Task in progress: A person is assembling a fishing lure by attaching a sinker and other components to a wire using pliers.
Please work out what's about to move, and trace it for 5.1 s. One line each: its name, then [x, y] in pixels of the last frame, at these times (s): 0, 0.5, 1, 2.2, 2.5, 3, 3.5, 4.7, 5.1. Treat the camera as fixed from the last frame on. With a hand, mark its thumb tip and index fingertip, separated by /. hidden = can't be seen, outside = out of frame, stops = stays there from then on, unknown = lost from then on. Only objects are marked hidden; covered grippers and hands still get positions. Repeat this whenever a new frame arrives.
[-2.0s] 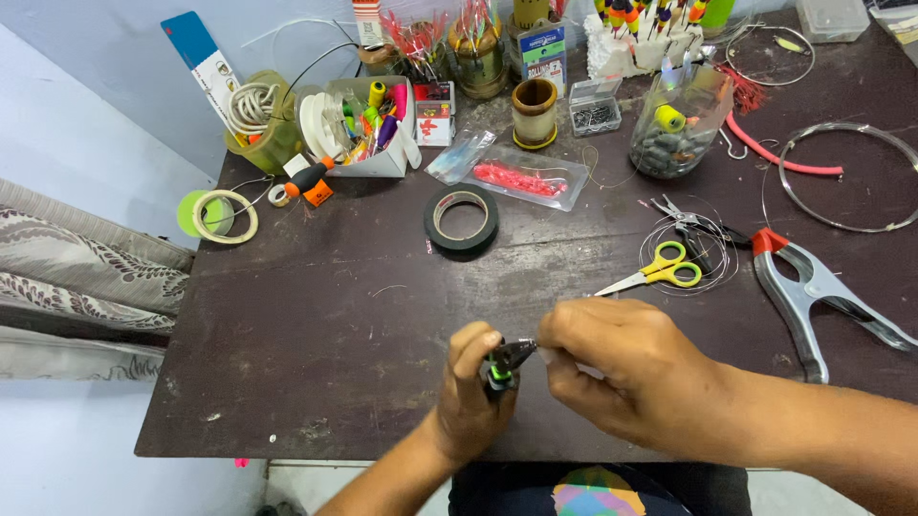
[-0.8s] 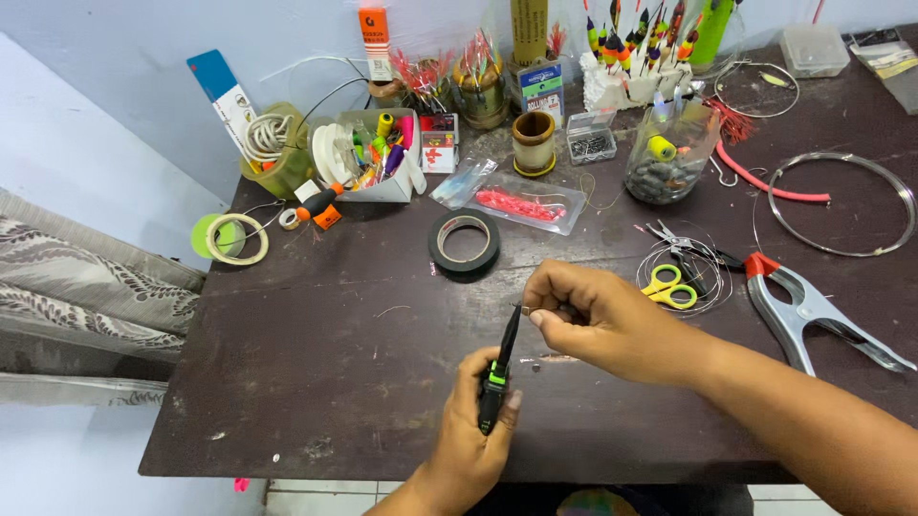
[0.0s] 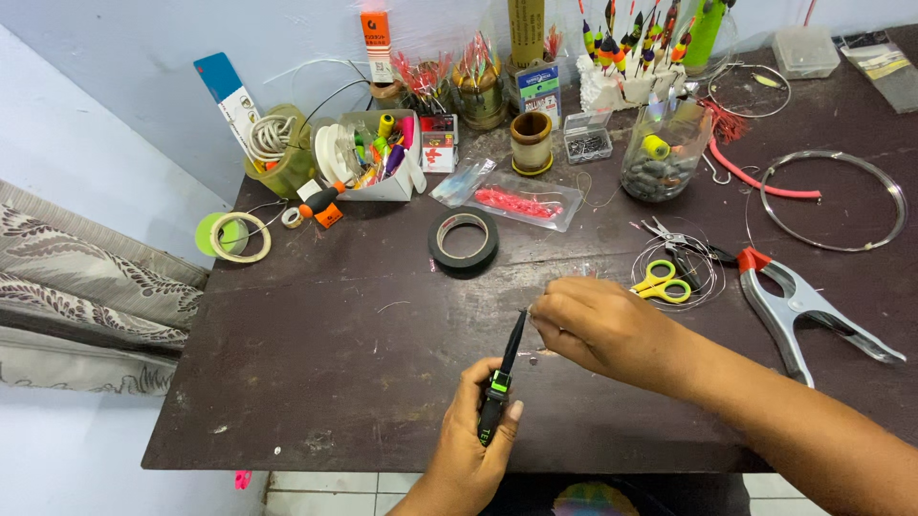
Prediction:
black and green needle-nose pliers: [501, 380] [502, 385] [507, 387] [521, 412] [520, 412] [520, 416] [519, 421] [483, 389] [474, 326]
wire fishing lure with colored tassels: [531, 314] [533, 318] [538, 318] [562, 341] [556, 342] [556, 347] [554, 353] [519, 464] [529, 413]
left hand: [517, 406]/[505, 366] [518, 410]/[509, 370] [523, 414]/[513, 371] [532, 449]/[529, 401] [534, 448]/[529, 402] [536, 452]/[533, 406] [537, 456]/[531, 406] [509, 390]/[473, 360] [498, 300]/[460, 303]
right hand: [536, 322]/[541, 321] [536, 328]/[546, 325] [543, 328]/[547, 324] [568, 343]/[577, 348] [565, 342]/[578, 350] [560, 359]/[574, 355] [558, 357]/[568, 361] [534, 464]/[564, 469] [530, 401]/[571, 412]

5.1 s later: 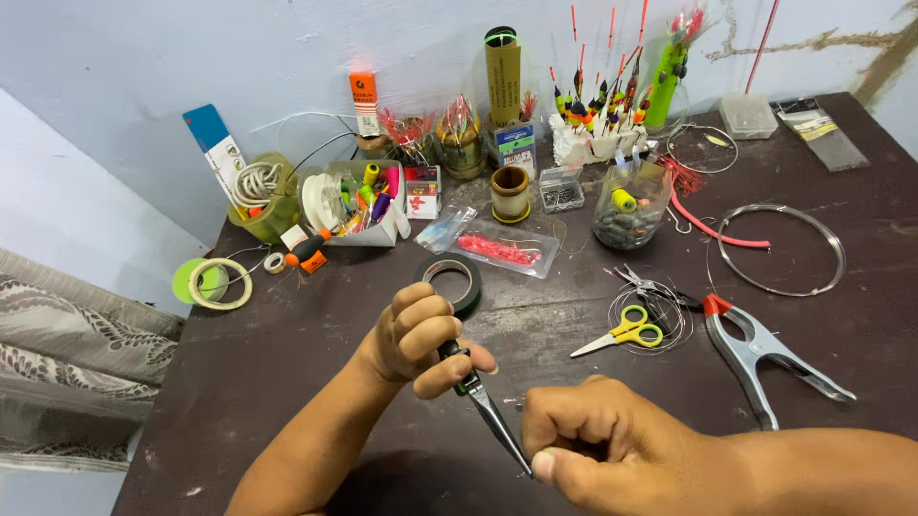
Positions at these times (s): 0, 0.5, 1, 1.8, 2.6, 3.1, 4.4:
black and green needle-nose pliers: [470, 384] [483, 383] [488, 415] [508, 443] [524, 411] [522, 423] [518, 424]
wire fishing lure with colored tassels: [529, 474] [515, 337] [511, 345] [534, 378] [554, 341] [550, 354] [540, 355]
left hand: [491, 357]/[458, 363] [502, 405]/[484, 358] [507, 446]/[494, 402] [527, 478]/[511, 430] [544, 441]/[529, 398] [543, 455]/[530, 408] [539, 455]/[523, 408]
right hand: [531, 463]/[568, 472] [520, 342]/[524, 351] [517, 355]/[519, 333] [544, 379]/[550, 383] [561, 349]/[567, 347] [567, 360]/[561, 361] [551, 359]/[548, 362]

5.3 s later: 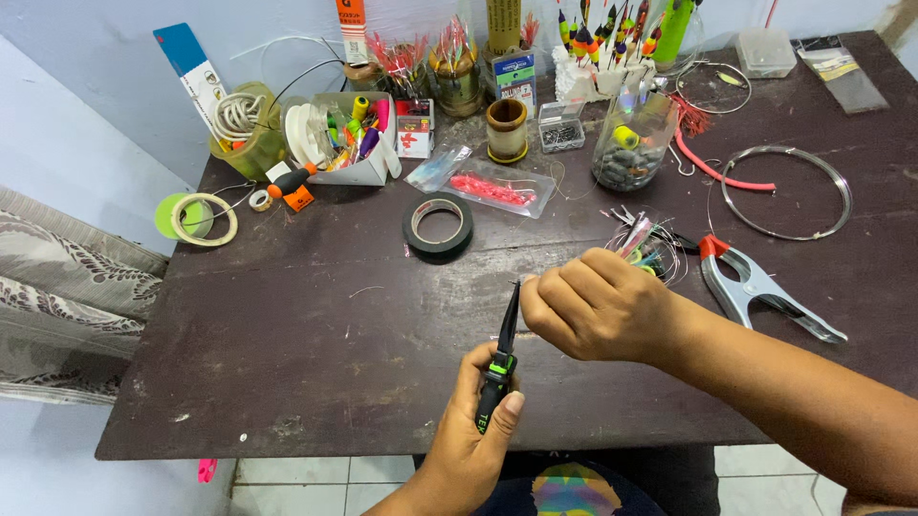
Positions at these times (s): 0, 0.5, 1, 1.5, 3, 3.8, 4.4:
black and green needle-nose pliers: [501, 361] [502, 359] [502, 360] [502, 361] [500, 363] [498, 351] [482, 337]
wire fishing lure with colored tassels: [522, 282] [520, 280] [521, 283] [522, 283] [518, 286] [518, 281] [523, 329]
left hand: [517, 397]/[509, 352] [516, 393]/[511, 350] [518, 392]/[511, 351] [517, 393]/[510, 349] [519, 395]/[504, 347] [519, 380]/[495, 332] [494, 348]/[471, 316]
right hand: [529, 293]/[532, 290] [533, 282]/[535, 287] [533, 281]/[536, 290] [535, 286]/[539, 290] [531, 294]/[529, 292] [532, 281]/[535, 288] [524, 323]/[531, 334]

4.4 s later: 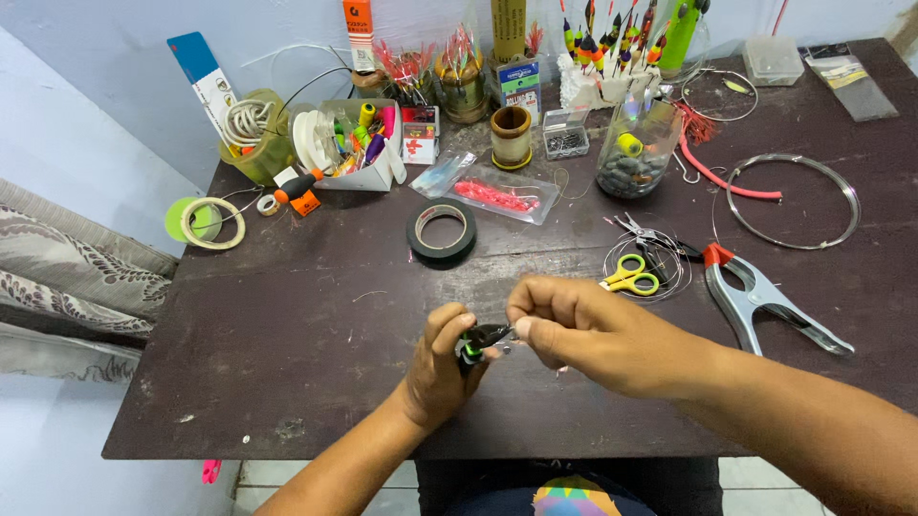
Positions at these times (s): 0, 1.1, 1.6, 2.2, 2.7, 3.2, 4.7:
black and green needle-nose pliers: [478, 343] [482, 396] [480, 400] [470, 382] [457, 372] [450, 379] [479, 365]
wire fishing lure with colored tassels: [515, 335] [518, 329] [514, 334] [517, 345] [523, 394] [540, 447] [518, 311]
left hand: [489, 354]/[467, 321] [487, 433]/[502, 390] [488, 438]/[500, 393] [484, 400]/[476, 358] [442, 344]/[446, 342] [446, 344]/[445, 370] [494, 383]/[477, 345]
right hand: [515, 329]/[523, 341] [522, 336]/[524, 329] [522, 340]/[519, 340] [521, 350]/[539, 356] [521, 388]/[538, 391] [533, 428]/[551, 433] [524, 318]/[524, 318]

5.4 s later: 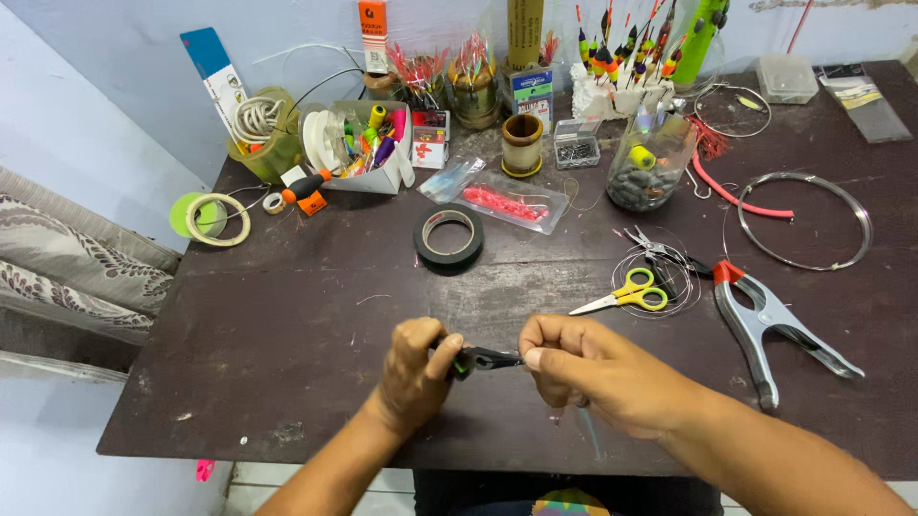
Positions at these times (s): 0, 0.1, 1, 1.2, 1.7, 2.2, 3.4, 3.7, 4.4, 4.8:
black and green needle-nose pliers: [466, 360] [460, 349] [469, 417] [468, 422] [467, 406] [458, 369] [445, 356] [453, 347] [476, 395] [478, 388]
wire fishing lure with colored tassels: [559, 390] [556, 389] [538, 365] [534, 364] [535, 369] [542, 396] [536, 416] [533, 361] [532, 340] [533, 335]
left hand: [450, 342]/[457, 341] [449, 329]/[455, 331] [478, 445]/[487, 415] [482, 446]/[494, 415] [477, 422]/[483, 385] [445, 371]/[459, 342] [427, 316]/[440, 337] [431, 339]/[446, 322] [489, 411]/[490, 375] [493, 404]/[492, 365]
right hand: [527, 356]/[538, 367] [522, 356]/[538, 365] [539, 374]/[541, 361] [533, 370]/[539, 366] [533, 364]/[545, 372] [527, 367]/[542, 369] [527, 387]/[539, 383] [526, 353]/[527, 346] [534, 348]/[537, 343] [540, 340]/[539, 344]

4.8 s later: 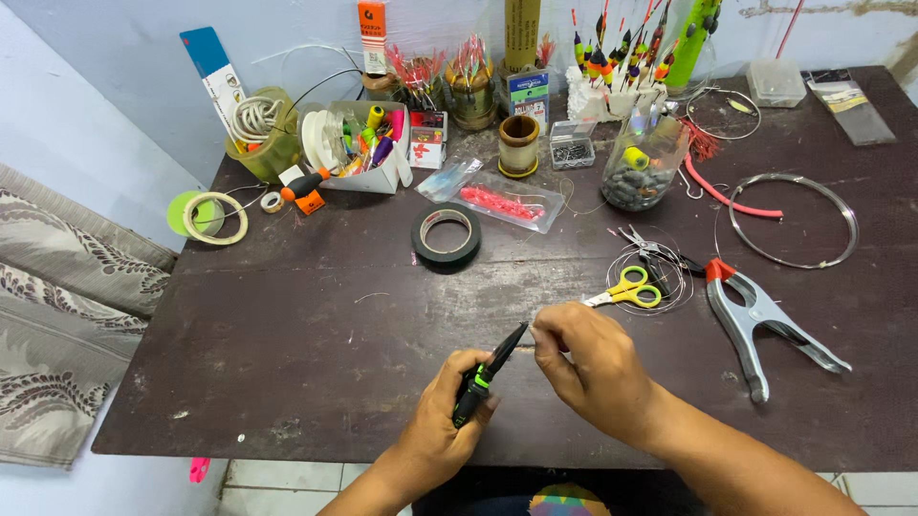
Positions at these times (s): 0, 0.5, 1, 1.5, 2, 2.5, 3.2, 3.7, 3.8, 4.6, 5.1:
black and green needle-nose pliers: [480, 378] [485, 359] [442, 313] [435, 326] [435, 326] [435, 326] [435, 326] [442, 320] [441, 320] [489, 362] [491, 366]
wire fishing lure with colored tassels: [534, 328] [535, 299] [555, 279] [547, 288] [540, 294] [549, 297] [534, 312] [538, 333] [542, 341] [558, 345] [556, 351]
left hand: [494, 398]/[492, 359] [496, 379]/[505, 344] [447, 341]/[431, 304] [488, 321]/[476, 291] [534, 286]/[535, 290] [531, 277]/[535, 285] [527, 302]/[529, 303] [452, 345]/[424, 321] [447, 337]/[433, 327] [503, 392]/[521, 382] [504, 393]/[521, 389]
right hand: [541, 333]/[540, 337] [542, 309]/[543, 313] [558, 284]/[554, 285] [548, 291]/[542, 289] [549, 299]/[542, 295] [561, 307]/[562, 281] [538, 311]/[532, 311] [528, 312]/[522, 313] [530, 317]/[521, 310] [539, 319]/[531, 308] [535, 332]/[525, 316]

